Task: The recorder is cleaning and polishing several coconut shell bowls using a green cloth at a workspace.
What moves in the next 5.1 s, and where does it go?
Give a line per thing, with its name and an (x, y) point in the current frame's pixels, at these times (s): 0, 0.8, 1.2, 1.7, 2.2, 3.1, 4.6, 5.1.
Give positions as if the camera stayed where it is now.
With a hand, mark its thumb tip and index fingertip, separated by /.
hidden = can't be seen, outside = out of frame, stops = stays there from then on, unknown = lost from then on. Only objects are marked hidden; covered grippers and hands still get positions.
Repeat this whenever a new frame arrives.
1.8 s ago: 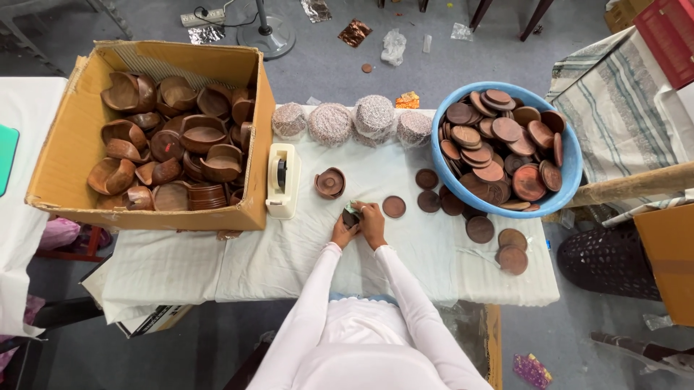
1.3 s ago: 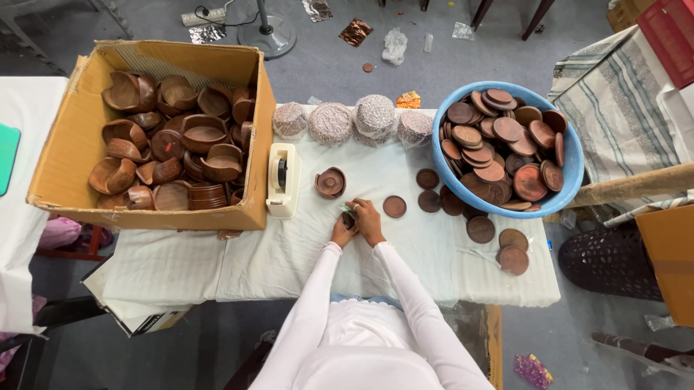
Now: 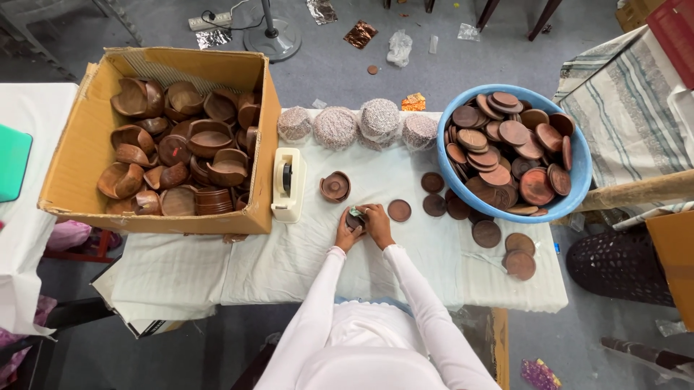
small green cloth: (357, 212) (348, 221) (360, 226) (350, 222) (358, 224) (358, 225) (351, 223) (362, 230)
left hand: (363, 228)/(349, 206) (334, 212)/(348, 206) (329, 215)/(347, 206) (333, 211)/(356, 214) (329, 214)/(352, 210) stops
right hand: (363, 217)/(356, 207) (349, 226)/(343, 215) (364, 236)/(352, 226) (356, 225)/(348, 214) (358, 236)/(347, 226) (352, 240)/(342, 225) (347, 232)/(355, 208) (347, 242)/(348, 221)

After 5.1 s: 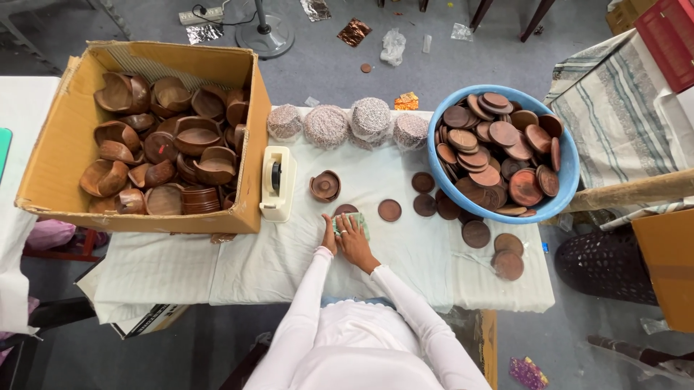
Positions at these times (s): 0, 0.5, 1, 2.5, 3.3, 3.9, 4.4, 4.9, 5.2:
dark brown round coaster: (345, 214) (342, 221) (347, 212) (348, 212) (347, 212) (358, 202) (355, 210) stops
small green cloth: (352, 224) (341, 215) (342, 216) (342, 218) (346, 215) (373, 205) (358, 211) (357, 204) (339, 214)
left hand: (321, 213)/(340, 211) (321, 212)/(342, 206) (325, 206)/(354, 210) (322, 211)/(351, 208) (323, 209)/(346, 206) (343, 212)/(349, 206) (349, 217)/(348, 211) stops
right hand: (337, 236)/(339, 215) (345, 218)/(341, 201) (344, 223)/(339, 211) (347, 226)/(340, 216) (347, 228)/(343, 211) (364, 205)/(368, 196) (355, 224)/(352, 208) (361, 209)/(353, 197) (346, 220)/(337, 207)

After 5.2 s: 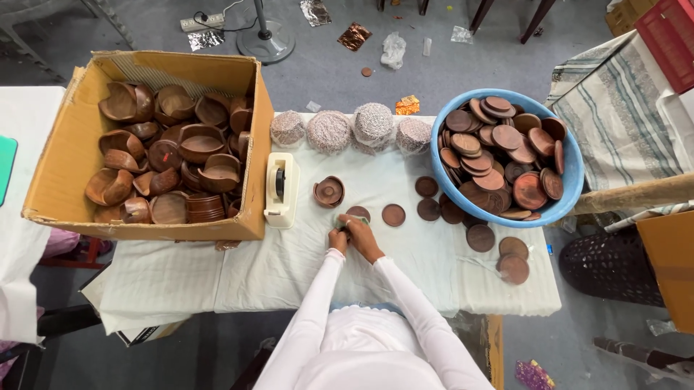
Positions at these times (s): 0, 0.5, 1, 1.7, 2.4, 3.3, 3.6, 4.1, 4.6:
small green cloth: (342, 222) (352, 205) (348, 221) (357, 211) (353, 210) (346, 228) (356, 213) (347, 220) (347, 219)
left hand: (349, 224)/(352, 219) (344, 220)/(347, 217) (333, 215)/(346, 218) (326, 214)/(349, 219) (327, 212)/(349, 216) (324, 211)/(339, 216) (350, 216)/(352, 214) (359, 228)/(354, 221) (354, 228)/(351, 222)
right hand: (349, 228)/(340, 215) (357, 210)/(352, 198) (358, 224)/(349, 206) (359, 221)/(353, 205) (354, 215)/(350, 200) (350, 237)/(339, 222) (358, 215)/(354, 201) (347, 225)/(337, 214) (347, 223)/(338, 212)

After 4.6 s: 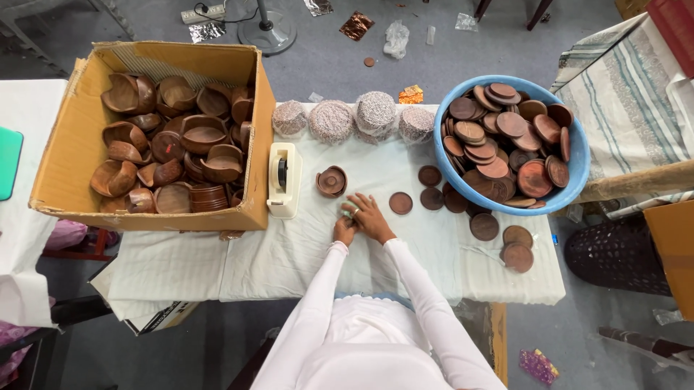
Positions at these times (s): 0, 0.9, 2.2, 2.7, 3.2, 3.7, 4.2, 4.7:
small green cloth: (350, 213) (345, 218) (364, 209) (349, 206) (352, 204) (361, 209) (370, 192) (366, 187)
left hand: (358, 223)/(354, 217) (357, 224)/(357, 214) (355, 209)/(357, 202) (345, 206)/(348, 200) (353, 209)/(358, 205) (352, 207)/(353, 205) (358, 208)/(358, 204) (352, 197)/(359, 195)
right hand: (351, 218)/(342, 206) (353, 221)/(343, 207) (361, 214)/(362, 198) (346, 216)/(348, 196) (352, 202)/(356, 199) (363, 219)/(366, 199) (368, 194)/(370, 185) (365, 188)/(366, 176)

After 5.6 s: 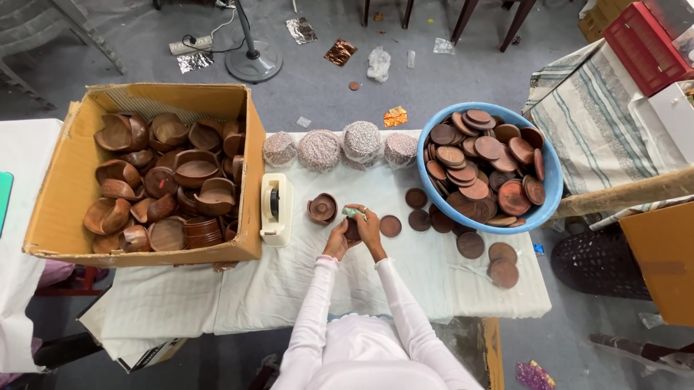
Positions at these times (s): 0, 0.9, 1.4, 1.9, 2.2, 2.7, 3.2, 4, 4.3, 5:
dark brown round coaster: (351, 230) (347, 218) (345, 221) (350, 228) (338, 214) (340, 221) (343, 227) (345, 226) (334, 231) (339, 233)
small green cloth: (350, 212) (358, 215) (355, 214) (356, 211) (346, 215) (349, 213) (353, 210) (337, 229) (323, 224) (320, 224)
left hand: (346, 218)/(357, 217) (336, 213)/(347, 207) (341, 215)/(349, 212) (346, 216)/(356, 213) (326, 213)/(340, 202) (351, 219)/(352, 218) (337, 214)/(349, 211) (324, 215)/(341, 215) (328, 215)/(340, 217) (324, 214)/(336, 212)
right hand: (357, 214)/(346, 207) (355, 219)/(361, 203) (350, 219)/(355, 203) (360, 217)/(356, 202) (344, 227)/(348, 204) (337, 225)/(331, 210) (343, 215)/(356, 204) (336, 244)/(333, 226) (333, 237)/(329, 227) (325, 235)/(326, 217)

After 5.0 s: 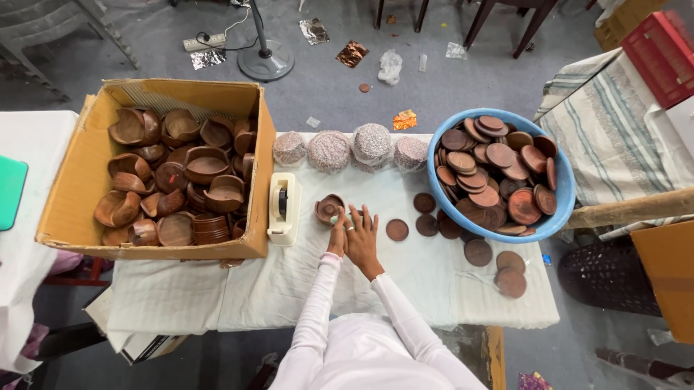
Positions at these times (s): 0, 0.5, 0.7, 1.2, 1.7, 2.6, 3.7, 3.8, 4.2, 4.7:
dark brown round coaster: (353, 229) (356, 230) (348, 219) hidden hidden hidden hidden hidden (340, 223) (349, 203)
small green cloth: (336, 219) (362, 208) (351, 213) (358, 218) (354, 215) hidden hidden hidden (369, 221) (368, 210)
left hand: (339, 209)/(350, 207) (350, 209)/(358, 229) (325, 210)/(356, 204) (349, 210)/(353, 231) (328, 209)/(358, 206) (341, 208)/(360, 219) (338, 211)/(351, 209) (349, 210)/(358, 217) (332, 207)/(342, 215) (347, 213)/(351, 207)
right hand: (340, 230)/(342, 212) (363, 210)/(364, 199) (356, 216)/(356, 201) (351, 213)/(355, 215) (355, 218)/(358, 203) (348, 215)/(349, 207) (347, 215)/(352, 204) (352, 211)/(354, 205) (379, 206)/(370, 208) (368, 205)/(378, 193)

